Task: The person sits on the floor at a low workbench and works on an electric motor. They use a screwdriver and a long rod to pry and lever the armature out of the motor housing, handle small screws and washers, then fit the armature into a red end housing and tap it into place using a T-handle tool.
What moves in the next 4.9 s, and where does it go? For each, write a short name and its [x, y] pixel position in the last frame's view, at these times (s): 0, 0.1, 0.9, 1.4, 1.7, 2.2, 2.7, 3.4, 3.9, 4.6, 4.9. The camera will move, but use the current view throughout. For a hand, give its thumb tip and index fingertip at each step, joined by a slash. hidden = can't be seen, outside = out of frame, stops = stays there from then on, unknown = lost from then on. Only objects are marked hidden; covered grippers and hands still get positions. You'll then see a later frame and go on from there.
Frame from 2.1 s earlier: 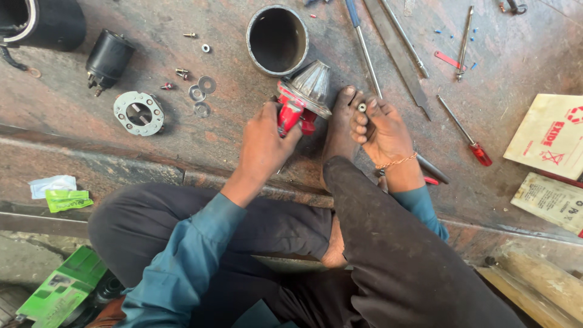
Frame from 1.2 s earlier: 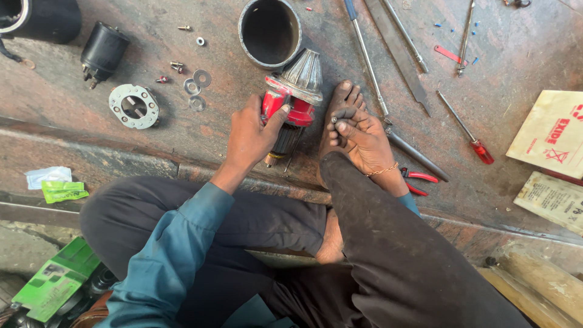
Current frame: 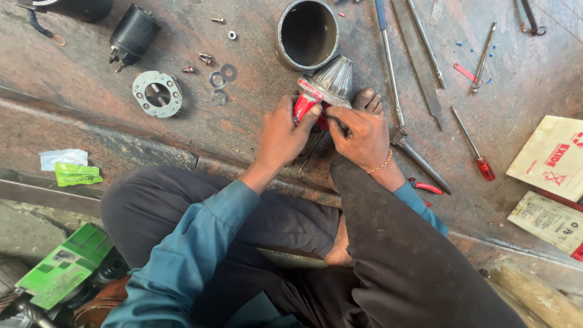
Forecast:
blue T-handle socket wrench: [387, 46] [387, 46] [387, 46] [387, 46] [387, 46] [387, 46] [387, 46] [387, 46] [384, 4] [436, 153] [393, 171]
left hand: [318, 108]/[302, 104] [318, 107]/[303, 103] [320, 106]/[303, 103] [320, 107]/[303, 104] [321, 107]/[304, 104] [322, 107]/[302, 106] [321, 108]/[303, 107] [318, 108]/[299, 109] [316, 105]/[293, 106] [307, 103]/[288, 107] [305, 103]/[287, 104]
right hand: [331, 119]/[330, 112] [331, 118]/[329, 110] [328, 119]/[330, 109] [328, 119]/[332, 115] [326, 119]/[331, 114] [327, 116]/[333, 113] [327, 118]/[332, 112] [324, 121]/[335, 115] outside [483, 195]/[486, 193] [443, 198]/[429, 194]

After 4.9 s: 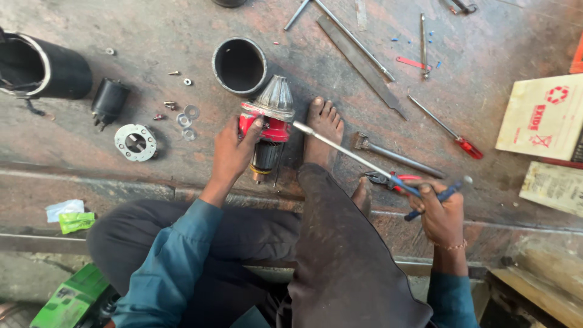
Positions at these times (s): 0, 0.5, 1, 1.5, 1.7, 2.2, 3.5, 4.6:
blue T-handle socket wrench: [374, 169] [353, 168] [356, 163] [363, 158] stops
left hand: [260, 123]/[249, 127] [262, 122]/[248, 127] [266, 123]/[248, 131] [266, 121]/[250, 128] [264, 120]/[249, 129] [269, 123]/[253, 126] [272, 121]/[259, 120] [272, 123]/[260, 117]
right hand: [422, 185]/[409, 183] [401, 182]/[389, 180] [404, 182]/[402, 173] [440, 185]/[452, 160] [419, 197]/[449, 171] [426, 183]/[417, 190] [417, 188]/[437, 162] [418, 193]/[433, 164]

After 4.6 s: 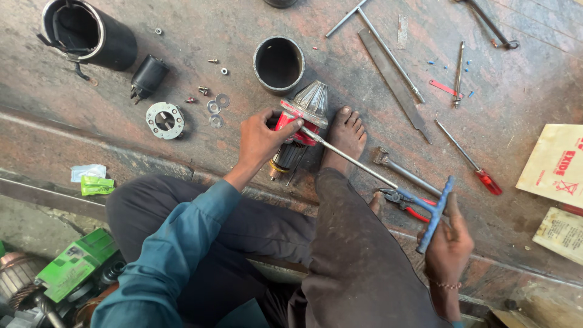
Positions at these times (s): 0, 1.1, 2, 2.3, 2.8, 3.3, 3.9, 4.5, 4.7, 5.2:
blue T-handle socket wrench: [380, 178] [385, 178] [376, 182] [379, 181] [377, 179] [375, 181] [379, 181] [367, 187] [360, 188] [382, 179]
right hand: [432, 217]/[452, 191] [456, 213]/[474, 196] [466, 197]/[433, 187] [453, 207]/[448, 194] [436, 222]/[454, 212] [452, 220]/[440, 206] [447, 225]/[460, 200] [460, 228]/[438, 202] [446, 197]/[403, 194] [447, 224]/[470, 197]

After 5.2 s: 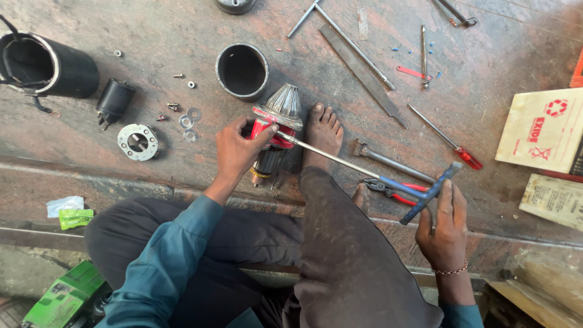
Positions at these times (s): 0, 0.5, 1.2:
blue T-handle socket wrench: [363, 170] [347, 176] [363, 160]
right hand: [430, 206]/[447, 177] [424, 203]/[404, 208] [438, 197]/[426, 172]

